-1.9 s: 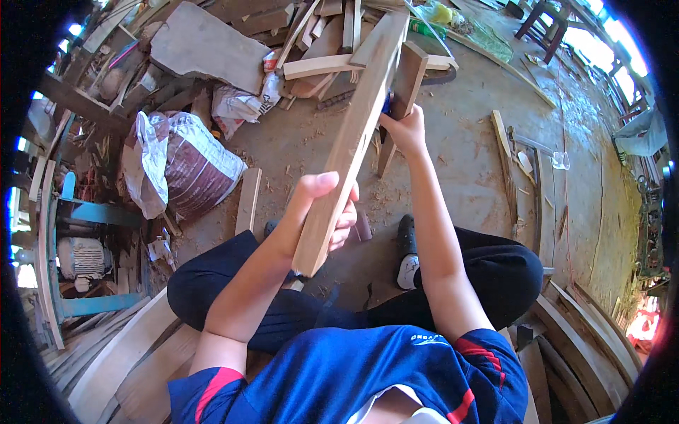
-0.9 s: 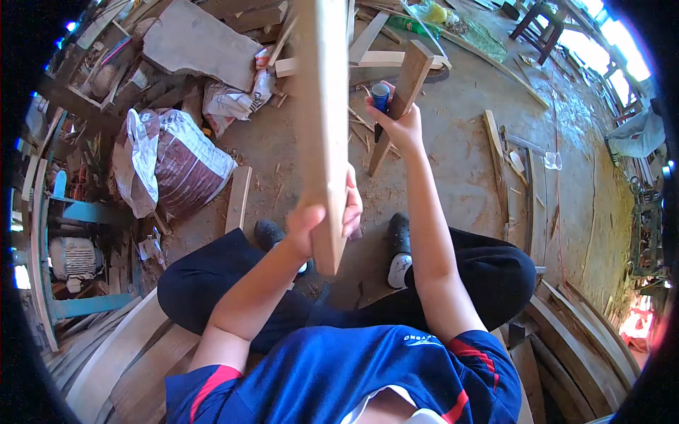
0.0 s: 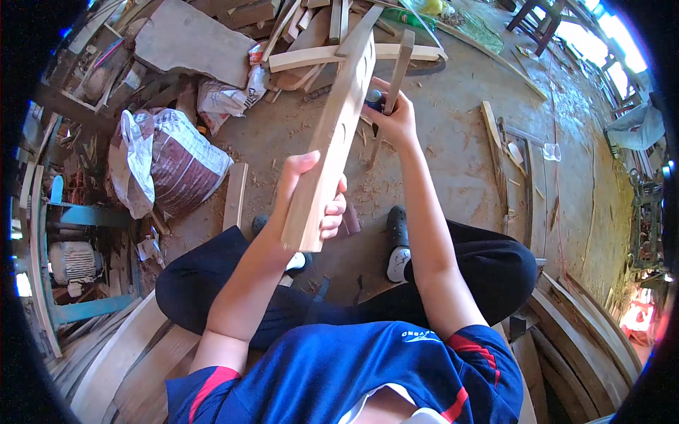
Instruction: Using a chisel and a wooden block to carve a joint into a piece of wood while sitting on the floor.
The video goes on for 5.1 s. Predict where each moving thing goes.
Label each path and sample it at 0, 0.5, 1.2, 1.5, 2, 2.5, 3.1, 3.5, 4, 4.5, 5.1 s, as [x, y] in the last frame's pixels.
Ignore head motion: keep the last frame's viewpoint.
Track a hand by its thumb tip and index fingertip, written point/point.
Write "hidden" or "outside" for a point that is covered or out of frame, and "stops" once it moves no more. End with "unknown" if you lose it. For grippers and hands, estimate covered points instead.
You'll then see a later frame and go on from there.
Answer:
thick straight wooden block: [334, 138] [308, 131] [308, 174] stops
flat brown wooden slat: [394, 90] [401, 93] [389, 103] [394, 106] [404, 122] [406, 122] [413, 119] [412, 111] [417, 119] [428, 129] [404, 116]
blue-handled chisel: [375, 107] [376, 121] [367, 123] [348, 152] [332, 194] [335, 192] [335, 192] [332, 183] [324, 169] [289, 141] [325, 87]
reddish sandpaper roll: [351, 219] [351, 219] [351, 219] [351, 219] [351, 219] [351, 219] [351, 219] [353, 222] [360, 232] stops
left hand: [308, 151]/[345, 189] [303, 146]/[322, 161] [368, 141]/[367, 126] [362, 132]/[360, 129] [356, 148]/[358, 143] [373, 162]/[370, 161] [351, 197]/[339, 188] [352, 211]/[339, 206] [351, 173]/[340, 175] [263, 107]/[286, 123] [265, 48]/[300, 65]
right hand: [364, 108]/[373, 81] [366, 112]/[374, 89] [361, 130]/[358, 106] [376, 114]/[383, 96] [415, 105]/[403, 111] [428, 112]/[411, 116] [430, 97]/[421, 100] [418, 97]/[408, 98] [461, 91]/[443, 85] [498, 92]/[476, 91] [426, 68]/[425, 75]

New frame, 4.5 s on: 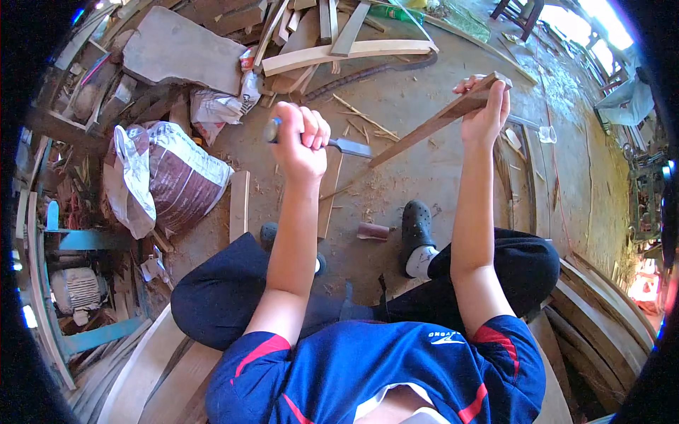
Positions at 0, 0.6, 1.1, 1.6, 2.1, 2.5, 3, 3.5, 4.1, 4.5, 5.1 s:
flat brown wooden slat: [437, 122] [415, 111] [417, 109] [411, 124] [411, 123] [412, 126] [412, 127] [408, 125] [407, 120] [405, 120] [413, 124]
blue-handled chisel: [321, 141] [345, 84] [353, 80] [359, 63] [349, 37] [336, 43] [346, 42] [326, 68] [335, 83] [338, 81] [353, 84]
left hand: [274, 110]/[299, 125] [276, 46]/[313, 63] [352, 23]/[318, 26] [308, 1]/[325, 10] outside/[368, 10] [349, 5]/[355, 17] outside/[361, 8] [338, 25]/[345, 39] [326, 45]/[342, 56] [332, 48]/[351, 59] [354, 51]/[365, 65]
right hand: [502, 83]/[481, 82] [434, 62]/[433, 69] [434, 58]/[436, 75] [425, 68]/[431, 81] [427, 72]/[434, 83] [430, 71]/[438, 79] [427, 74]/[436, 83] [424, 73]/[435, 83] [433, 73]/[434, 79] [421, 72]/[432, 81] [441, 79]/[445, 85]

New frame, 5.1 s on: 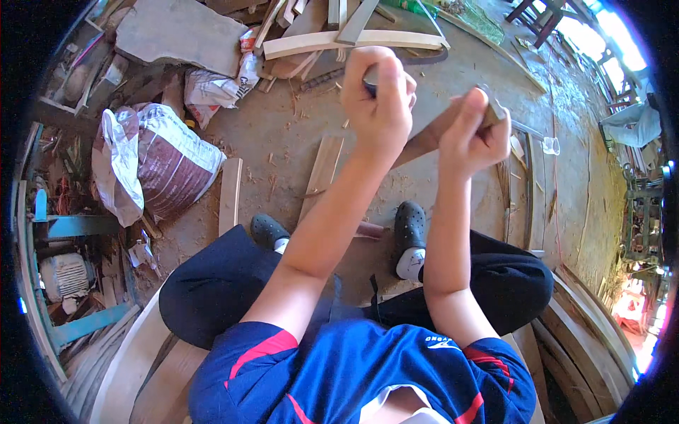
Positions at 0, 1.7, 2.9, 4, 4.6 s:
blue-handled chisel: [372, 83] [377, 104] [372, 118] [356, 114] [365, 107]
left hand: [383, 49]/[391, 65] [376, 73]/[391, 80] [389, 87]/[391, 92] [358, 91]/[376, 96] [377, 83]/[381, 89]
right hand: [470, 91]/[471, 97] [469, 105]/[471, 107] [466, 103]/[470, 108] [465, 104]/[467, 111] [459, 96]/[466, 107]

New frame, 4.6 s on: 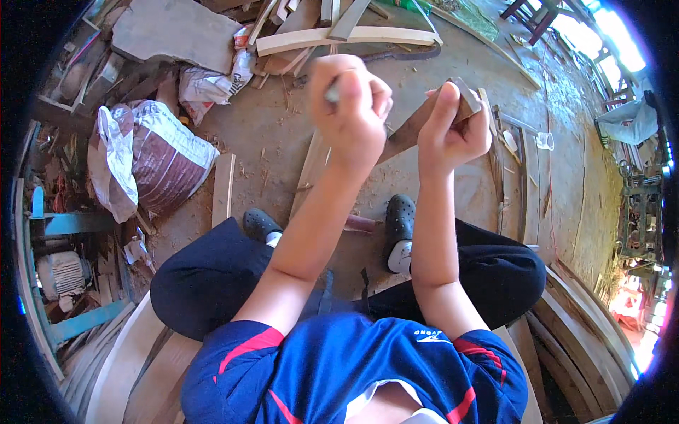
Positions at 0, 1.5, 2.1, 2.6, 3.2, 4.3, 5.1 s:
thick straight wooden block: [310, 176] [310, 176] [310, 176] [306, 177] [275, 104] [276, 127] [256, 138]
flat brown wooden slat: [415, 126] [398, 118] [418, 119] [409, 113] [405, 117] [398, 118] [410, 115]
blue-handled chisel: [335, 95] [392, 85] [407, 104] [397, 97] [395, 95] [387, 95] [394, 97]
thin bent wood sliver: [301, 181] [301, 181] [301, 181] [308, 200] hidden [264, 138] [297, 91]
left hand: [344, 71]/[351, 78] [407, 93]/[398, 70] [323, 205]/[293, 188] [311, 204]/[284, 191] [249, 137]/[219, 118] [263, 173]/[222, 119] [250, 160]/[229, 132]
right hand: [434, 82]/[443, 93] [393, 98]/[411, 59] [392, 101]/[406, 69] [377, 105]/[388, 88] [379, 94]/[388, 84] [370, 91]/[381, 90] [377, 94]/[391, 91]

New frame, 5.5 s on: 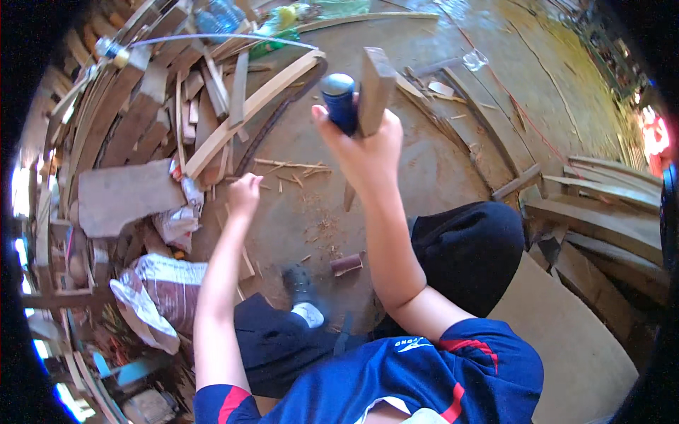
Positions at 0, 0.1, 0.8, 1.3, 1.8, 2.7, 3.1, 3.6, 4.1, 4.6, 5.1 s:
flat brown wooden slat: [367, 122] [420, 120] [501, 150] [502, 161] [367, 128] [281, 146] [271, 152] [277, 148] stops
blue-handled chisel: [342, 110] [396, 106] [507, 141] [513, 146] [350, 114] [261, 132] [252, 140] [258, 135] stops
long curved pale wood piece: [435, 119] [435, 119] [424, 101] [381, 139] [234, 170] [126, 288] [132, 288] [133, 304] [164, 315] [154, 300] [138, 310]
thin bent wood sliver: [236, 180] [244, 177] [252, 185] stops
left hand: [263, 176]/[262, 174] [298, 163]/[296, 160] [439, 125]/[434, 119] [371, 163]/[360, 164] [245, 197]/[242, 188] [171, 271]/[165, 264] [175, 276]/[167, 268] [186, 283]/[178, 269] [201, 284]/[186, 274] [199, 282]/[187, 272] [188, 292]/[177, 281]
right hand: [327, 115]/[341, 109] [374, 107]/[387, 104] [505, 125]/[513, 129] [510, 128]/[521, 132] [335, 113]/[347, 109] [243, 137]/[256, 128] [235, 145]/[248, 134] [243, 141]/[255, 132] unknown

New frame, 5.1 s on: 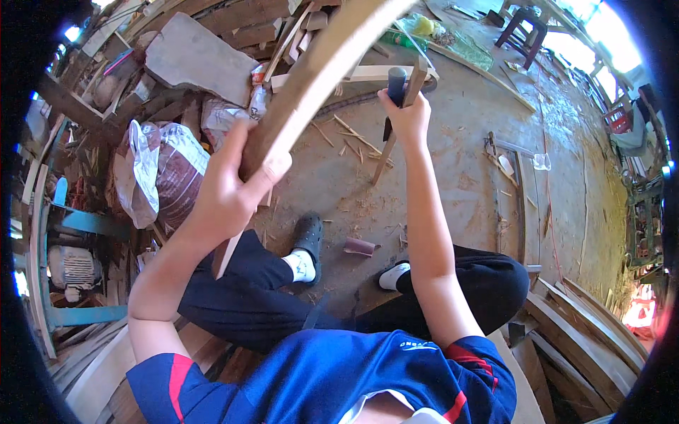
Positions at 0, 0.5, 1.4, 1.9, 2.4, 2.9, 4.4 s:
flat brown wooden slat: [402, 114] [401, 114] [395, 114] [397, 116] [396, 115] [397, 116] [425, 127]
blue-handled chisel: [394, 99] [393, 97] [387, 101] [390, 103] [384, 104] [384, 105] [413, 119]
long curved pale wood piece: [284, 119] [280, 124] [307, 153] [306, 158] [264, 133] [262, 124] [307, 134]
left hand: [286, 159]/[269, 145] [290, 168]/[276, 160] [289, 184]/[270, 170] [292, 190]/[278, 165] [269, 168]/[254, 153] [275, 177]/[263, 162] [300, 167]/[285, 163]
right hand: [381, 94]/[391, 92] [381, 94]/[391, 91] [373, 97]/[387, 96] [374, 97]/[403, 88] [370, 96]/[403, 87] [371, 99]/[404, 90] [404, 114]/[430, 103]

